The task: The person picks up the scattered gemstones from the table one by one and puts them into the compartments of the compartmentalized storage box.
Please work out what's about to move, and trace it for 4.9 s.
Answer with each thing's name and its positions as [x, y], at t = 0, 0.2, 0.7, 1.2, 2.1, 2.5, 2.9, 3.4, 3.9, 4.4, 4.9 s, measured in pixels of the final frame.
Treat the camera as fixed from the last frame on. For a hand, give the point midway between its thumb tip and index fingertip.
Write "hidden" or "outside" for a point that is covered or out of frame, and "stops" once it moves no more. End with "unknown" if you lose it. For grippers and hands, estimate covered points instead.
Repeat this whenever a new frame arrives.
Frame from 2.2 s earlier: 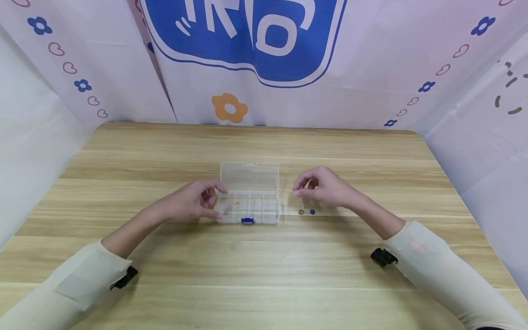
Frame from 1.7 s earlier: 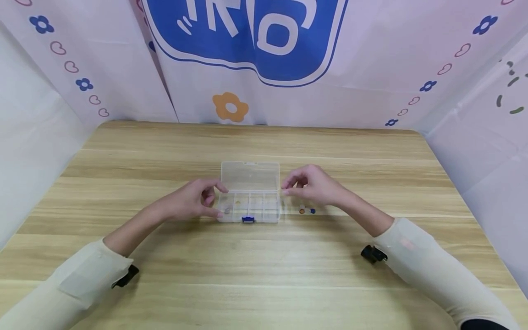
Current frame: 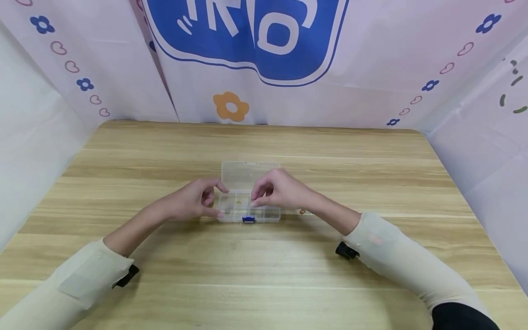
right hand: [245, 205] [244, 207] [237, 207] [239, 204] [287, 194] [295, 201] [295, 206] [294, 207] [295, 202] [293, 196] [293, 197]

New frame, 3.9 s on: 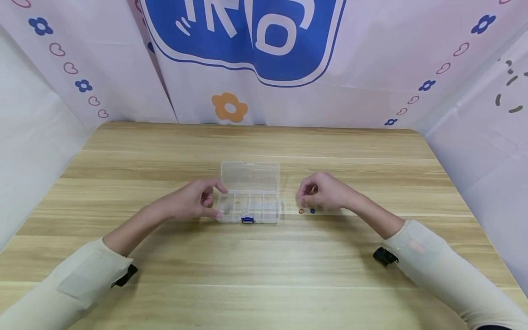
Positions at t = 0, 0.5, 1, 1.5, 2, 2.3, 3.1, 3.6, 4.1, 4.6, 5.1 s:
pale pink gemstone: [299, 203] [296, 197] [296, 197] [295, 198] [290, 196] [286, 196] [272, 194] [262, 195] [256, 195] hidden hidden
right hand: [293, 202] [291, 196] [292, 197] [289, 198] [284, 197] [280, 196] [266, 194] [256, 195] [251, 196] [252, 194] [269, 193]

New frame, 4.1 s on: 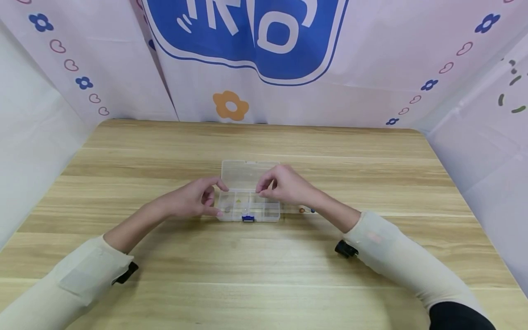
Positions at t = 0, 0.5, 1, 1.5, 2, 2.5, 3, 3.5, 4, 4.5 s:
dark blue gemstone: [314, 211] [314, 211] [314, 211] [314, 211] [314, 211] [314, 209] [312, 205] [307, 199] [301, 197] [294, 196]
right hand: [252, 195] [253, 193] [270, 192] [287, 196] [302, 204] [308, 210] [306, 206] [300, 200] [294, 198] [287, 197]

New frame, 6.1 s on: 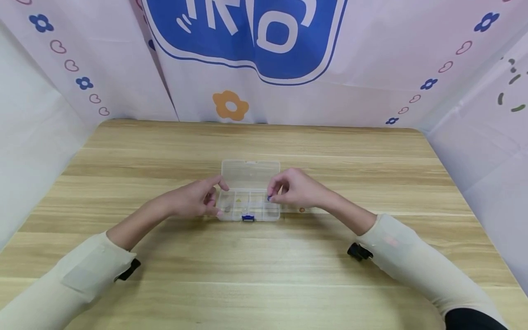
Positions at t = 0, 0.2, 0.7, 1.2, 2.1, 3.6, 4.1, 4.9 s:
dark blue gemstone: [269, 198] [266, 199] [261, 202] [258, 203] [256, 213] stops
right hand: [264, 200] [260, 201] [254, 203] [251, 205] [268, 200] [295, 201] [294, 206] [294, 210]

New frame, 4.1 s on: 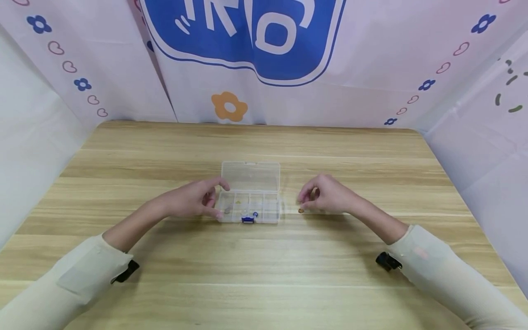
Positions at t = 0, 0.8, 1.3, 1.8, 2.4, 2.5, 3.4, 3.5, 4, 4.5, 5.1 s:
orange gemstone: [301, 211] [299, 211] [298, 207] [297, 204] [296, 201] [295, 200] [286, 195] [285, 194] [278, 194] [274, 194] [267, 203]
right hand: [293, 207] [293, 211] [293, 209] [292, 206] [291, 202] [290, 201] [280, 195] [278, 194] [272, 194] [268, 195] [271, 192]

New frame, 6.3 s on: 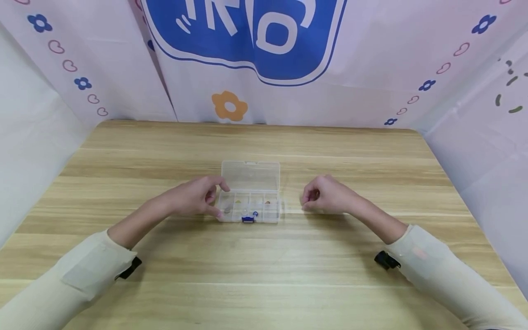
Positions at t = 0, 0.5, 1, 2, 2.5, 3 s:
clear gemstone: [304, 207] [299, 203] [297, 197] [283, 199] [275, 203] [271, 203]
right hand: [297, 208] [293, 202] [292, 198] [277, 199] [269, 203] [266, 204]

